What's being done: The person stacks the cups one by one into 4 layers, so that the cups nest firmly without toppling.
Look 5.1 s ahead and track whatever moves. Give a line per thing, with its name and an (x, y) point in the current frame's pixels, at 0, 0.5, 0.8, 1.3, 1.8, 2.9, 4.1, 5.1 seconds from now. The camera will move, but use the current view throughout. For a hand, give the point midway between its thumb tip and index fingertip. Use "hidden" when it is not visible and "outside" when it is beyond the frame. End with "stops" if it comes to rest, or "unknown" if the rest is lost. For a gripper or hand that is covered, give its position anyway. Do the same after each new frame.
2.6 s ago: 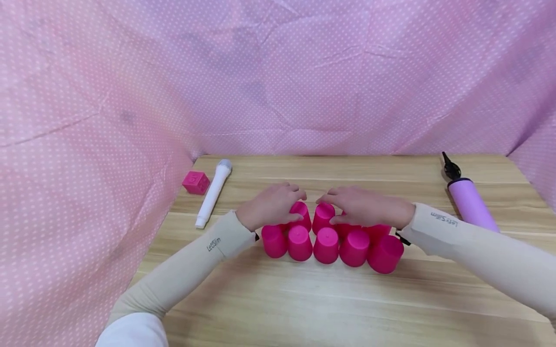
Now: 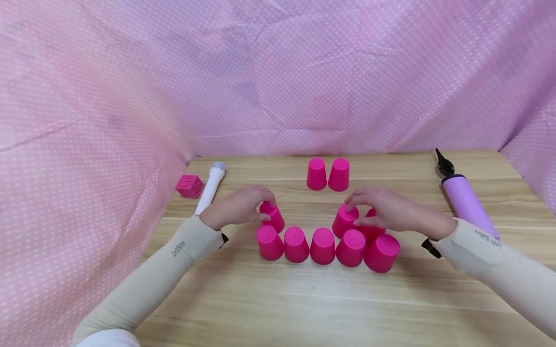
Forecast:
pink plastic cup: (272, 216) (272, 216) (272, 217) (272, 218) (272, 217) (291, 174) stops
pink plastic cup: (345, 220) (345, 220) (345, 222) (345, 222) (345, 222) (367, 176) stops
left hand: (269, 217) (267, 217) (266, 218) (266, 218) (266, 218) (290, 168) (267, 236) (266, 246)
right hand: (350, 220) (350, 221) (349, 221) (349, 221) (348, 220) (370, 170) (380, 221) (378, 224)

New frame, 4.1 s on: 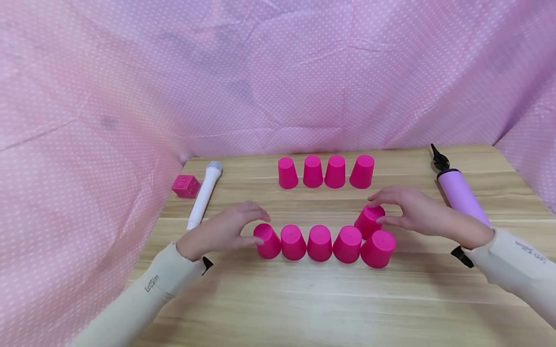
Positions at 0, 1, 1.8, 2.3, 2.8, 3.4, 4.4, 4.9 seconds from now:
pink plastic cup: (369, 220) (368, 221) (368, 196) (354, 152) (353, 150) (353, 149) (351, 153) (351, 153)
pink plastic cup: (267, 241) (266, 244) (262, 202) (299, 152) stops
left hand: (263, 235) (262, 244) (258, 200) (299, 145) (302, 142) (301, 141) (293, 213) (290, 241)
right hand: (374, 217) (373, 220) (374, 192) (358, 144) (356, 141) (357, 140) (335, 220) (324, 243)

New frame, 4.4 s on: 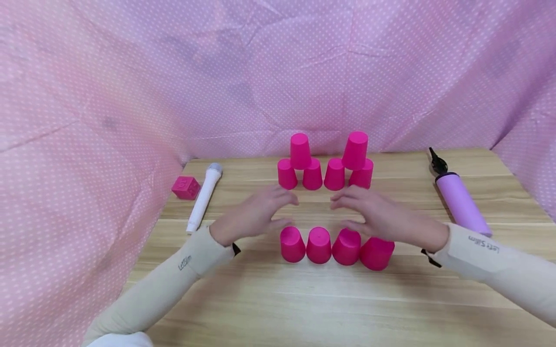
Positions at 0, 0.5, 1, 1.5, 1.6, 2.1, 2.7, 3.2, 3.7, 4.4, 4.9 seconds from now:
pink plastic cup: (292, 245) (292, 245) (292, 245) (292, 245) (292, 245) (291, 245) (292, 192) (301, 129) (310, 123) stops
pink plastic cup: (319, 245) (317, 245) (318, 246) (318, 246) (318, 246) (319, 245) (326, 190) (329, 152) stops
left hand: (294, 215) (290, 243) stops
right hand: (335, 222) (324, 245) (320, 246) (319, 247) (319, 247) (320, 244) (332, 187) (332, 148) (326, 140) (327, 138) (337, 135)

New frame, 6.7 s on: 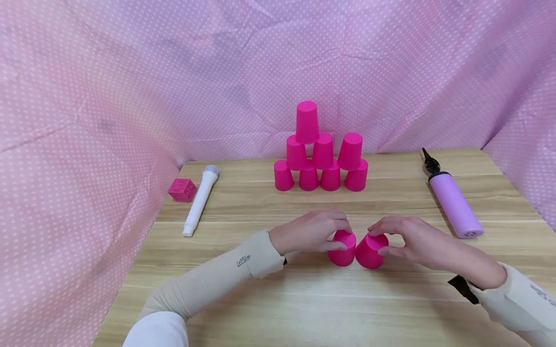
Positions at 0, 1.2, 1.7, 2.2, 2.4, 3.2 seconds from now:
pink plastic cup: (342, 248) (342, 249) (342, 249) (342, 249) (341, 250) (319, 168)
pink plastic cup: (372, 250) (372, 250) (371, 250) (372, 250) (371, 251) (364, 174)
left hand: (347, 246) (346, 249) (346, 249) (346, 249) (345, 250) (320, 161)
right hand: (374, 248) (377, 251) (377, 251) (377, 251) (377, 251) (373, 171)

